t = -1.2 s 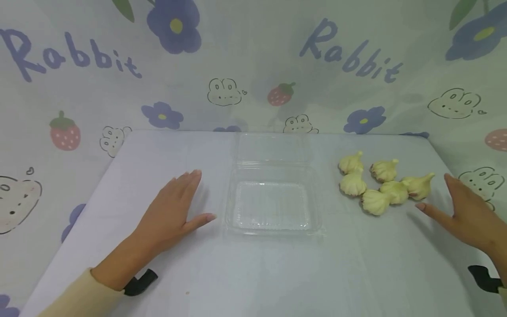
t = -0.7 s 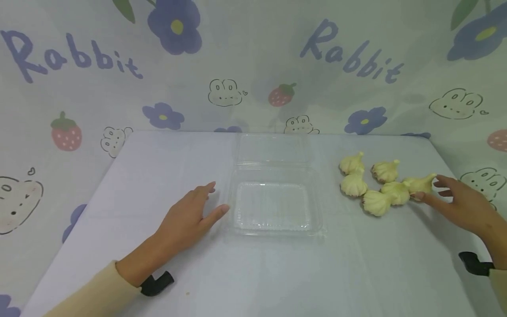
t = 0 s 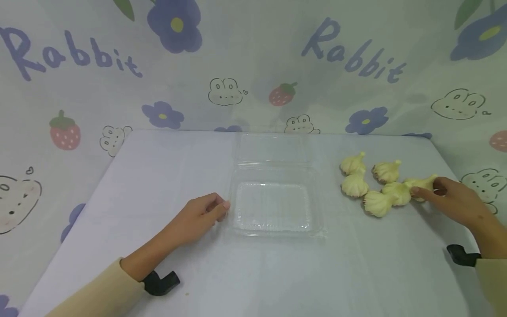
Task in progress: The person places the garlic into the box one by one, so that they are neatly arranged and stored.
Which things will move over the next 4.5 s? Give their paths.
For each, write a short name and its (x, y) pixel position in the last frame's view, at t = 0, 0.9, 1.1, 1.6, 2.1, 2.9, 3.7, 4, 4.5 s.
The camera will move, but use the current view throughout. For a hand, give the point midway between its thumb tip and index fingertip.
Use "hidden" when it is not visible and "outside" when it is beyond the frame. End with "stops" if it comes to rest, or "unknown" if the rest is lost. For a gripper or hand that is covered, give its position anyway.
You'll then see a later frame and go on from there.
garlic bulb: (420, 187) (420, 187) (420, 187) (421, 188) (421, 188) (421, 188) (423, 187) (429, 181) (428, 171)
right hand: (427, 190) (426, 191) (425, 193) (427, 193) (427, 193) (427, 194) (431, 192) (438, 187) (436, 175)

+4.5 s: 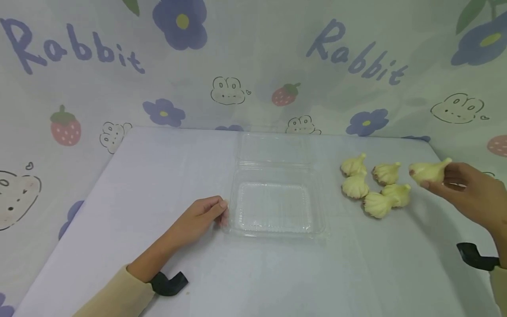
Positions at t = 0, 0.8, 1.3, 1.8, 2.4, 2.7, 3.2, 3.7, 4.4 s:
garlic bulb: (428, 173) (382, 170) (341, 176) (300, 187) (271, 184) (260, 184) (250, 185) stops
right hand: (436, 177) (385, 174) (343, 179) (302, 191) (271, 187) (257, 187) (248, 189) stops

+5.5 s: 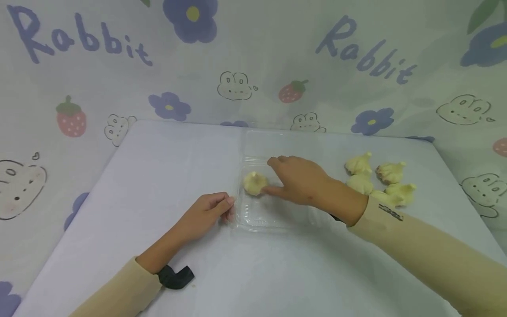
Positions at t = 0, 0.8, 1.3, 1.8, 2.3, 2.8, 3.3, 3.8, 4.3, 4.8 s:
right hand: (262, 179) (309, 172) (353, 174) (409, 178) (419, 184) (408, 189) (405, 194) (406, 194) (409, 193) (411, 193)

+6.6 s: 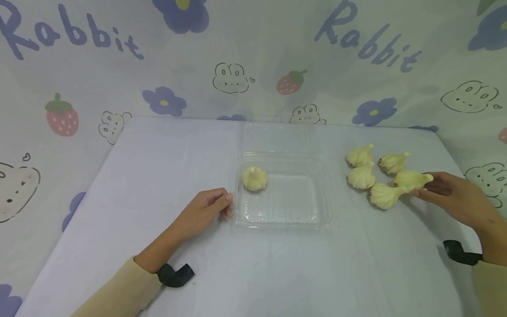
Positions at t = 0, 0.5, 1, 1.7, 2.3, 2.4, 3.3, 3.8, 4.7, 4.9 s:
garlic bulb: (410, 180) (415, 177) (409, 170) (365, 176) (319, 184) (314, 185) (270, 201) (259, 206) (252, 206) (252, 206)
right hand: (421, 184) (428, 180) (419, 176) (372, 179) (328, 186) (323, 187) (273, 201) (260, 206) (254, 207) (253, 207)

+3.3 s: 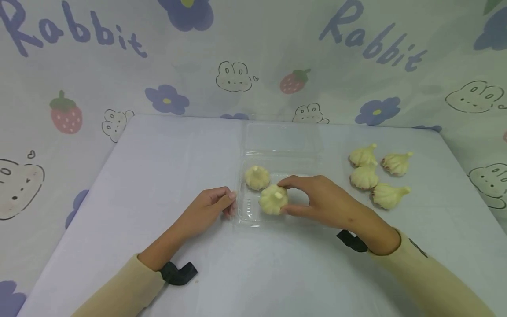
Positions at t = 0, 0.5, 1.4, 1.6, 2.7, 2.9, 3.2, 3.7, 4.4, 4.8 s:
garlic bulb: (273, 200) (262, 205) (255, 205) stops
right hand: (276, 200) (263, 205) (257, 206) (256, 206) (257, 206) (257, 206) (258, 206) (260, 205) (269, 204) (284, 205)

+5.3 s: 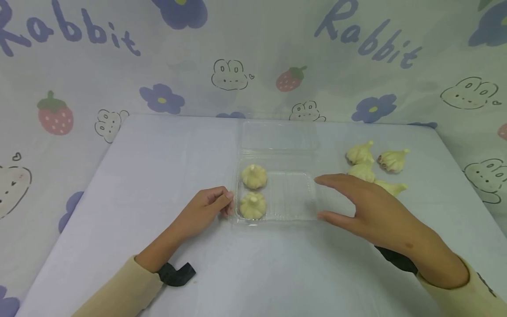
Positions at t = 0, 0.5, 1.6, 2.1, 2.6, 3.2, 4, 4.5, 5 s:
right hand: (315, 201) (345, 205) (393, 190) (394, 187) (394, 190) (389, 193) stops

